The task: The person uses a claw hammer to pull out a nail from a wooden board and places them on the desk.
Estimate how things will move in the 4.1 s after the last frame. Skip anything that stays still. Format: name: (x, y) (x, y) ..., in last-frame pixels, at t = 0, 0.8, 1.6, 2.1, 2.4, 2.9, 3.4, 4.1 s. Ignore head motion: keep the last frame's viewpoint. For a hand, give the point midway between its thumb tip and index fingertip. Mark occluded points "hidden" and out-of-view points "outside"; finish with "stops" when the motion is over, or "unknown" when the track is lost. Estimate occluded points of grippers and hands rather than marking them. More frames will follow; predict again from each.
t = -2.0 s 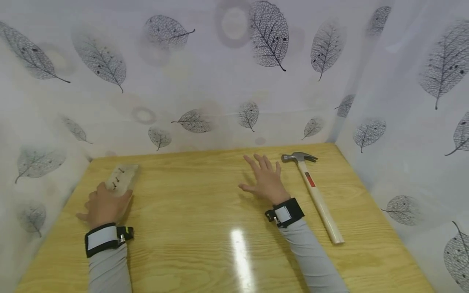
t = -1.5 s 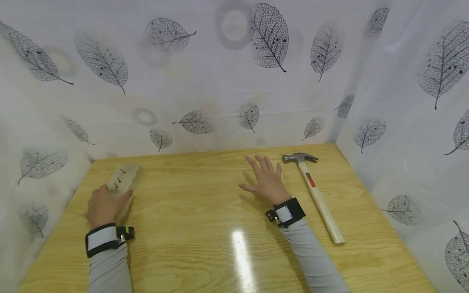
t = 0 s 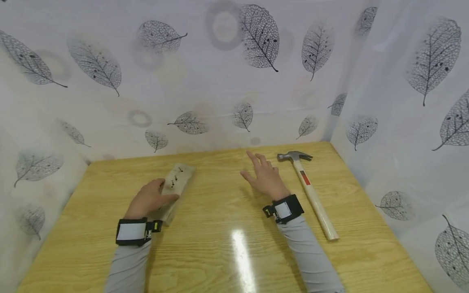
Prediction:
wooden board: (171, 194) (195, 195) (211, 194) (221, 192) stops
small dark nail: (173, 184) (193, 187) (207, 187) (216, 185) stops
small dark nail: (176, 178) (193, 180) (205, 181) (214, 178) stops
left hand: (170, 190) (192, 203) (210, 200) (219, 197) (218, 195) (198, 175) (171, 169) (164, 171)
right hand: (244, 161) (244, 163) (245, 165) (249, 162) (254, 159) (293, 173) (314, 205) (315, 197)

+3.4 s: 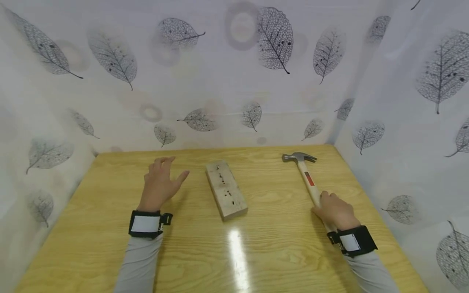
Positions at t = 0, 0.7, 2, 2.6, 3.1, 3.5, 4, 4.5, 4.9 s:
claw hammer with wooden handle: (312, 186) (312, 183) (312, 168) (251, 174) (235, 186) (228, 192) (227, 192) (214, 185) (217, 182)
left hand: (181, 165) (174, 166) (203, 167) (240, 179) (238, 189) (233, 196) (231, 197) (216, 190) (219, 188)
right hand: (319, 205) (320, 197) (327, 184) (266, 183) (255, 194) (249, 199) (235, 187) (287, 151) (237, 178)

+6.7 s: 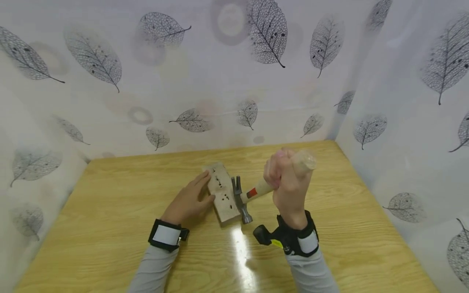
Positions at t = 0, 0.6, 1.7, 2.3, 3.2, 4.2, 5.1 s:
claw hammer with wooden handle: (267, 186) (241, 161) (211, 144) (218, 146) (249, 171) (261, 183) (264, 184)
left hand: (211, 186) (210, 186) (209, 186) (210, 185) (210, 185) (222, 186) (219, 182)
right hand: (282, 164) (233, 125) (187, 110) (202, 107) (260, 145) (278, 164) (285, 165)

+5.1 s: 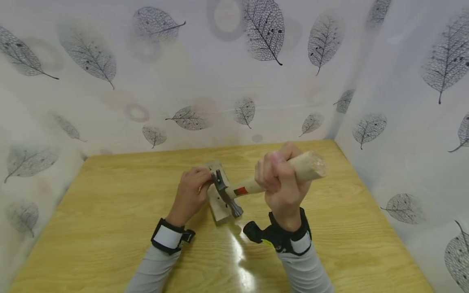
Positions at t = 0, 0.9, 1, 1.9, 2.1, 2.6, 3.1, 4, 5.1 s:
claw hammer with wooden handle: (256, 185) (265, 190) (263, 189) (276, 186) (276, 185) (291, 189) (282, 185) (265, 184) (246, 181)
small dark nail: (215, 177) (219, 188) (217, 187) (223, 189) (221, 189) (185, 171) (163, 177) (150, 193) (146, 197)
left hand: (214, 181) (218, 193) (217, 193) (221, 193) (222, 194) (186, 173) (163, 181) (148, 198) (202, 182)
right hand: (276, 166) (281, 166) (279, 168) (298, 157) (299, 156) (319, 164) (303, 158) (276, 156) (255, 156)

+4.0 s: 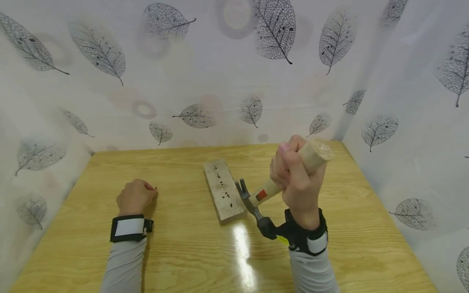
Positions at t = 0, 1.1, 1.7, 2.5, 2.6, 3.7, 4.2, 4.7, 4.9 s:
claw hammer with wooden handle: (275, 186) (255, 182) (242, 175) (222, 156) (221, 154) (207, 140) (213, 141) (231, 153) (241, 163)
left hand: (154, 194) (208, 180) (207, 181) (205, 180) (204, 181) (201, 183) (202, 183) (204, 181) (206, 178)
right hand: (287, 158) (265, 156) (245, 144) (204, 116) (203, 114) (186, 103) (196, 102) (233, 122) (255, 135)

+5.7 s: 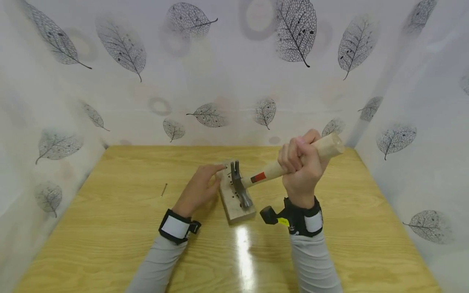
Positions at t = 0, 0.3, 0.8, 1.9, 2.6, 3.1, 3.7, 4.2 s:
claw hammer with wooden handle: (276, 169) (286, 175) (289, 179) (282, 177) (279, 177) (277, 176) (274, 168) (246, 156)
small dark nail: (234, 168) (234, 173) (231, 180) (169, 178) (172, 186) stops
left hand: (222, 173) (231, 181) (231, 186) (168, 181) (169, 192) (197, 170) (221, 178) (220, 178)
right hand: (302, 147) (321, 153) (326, 154) (306, 150) (298, 149) (296, 147) (288, 145) (243, 125)

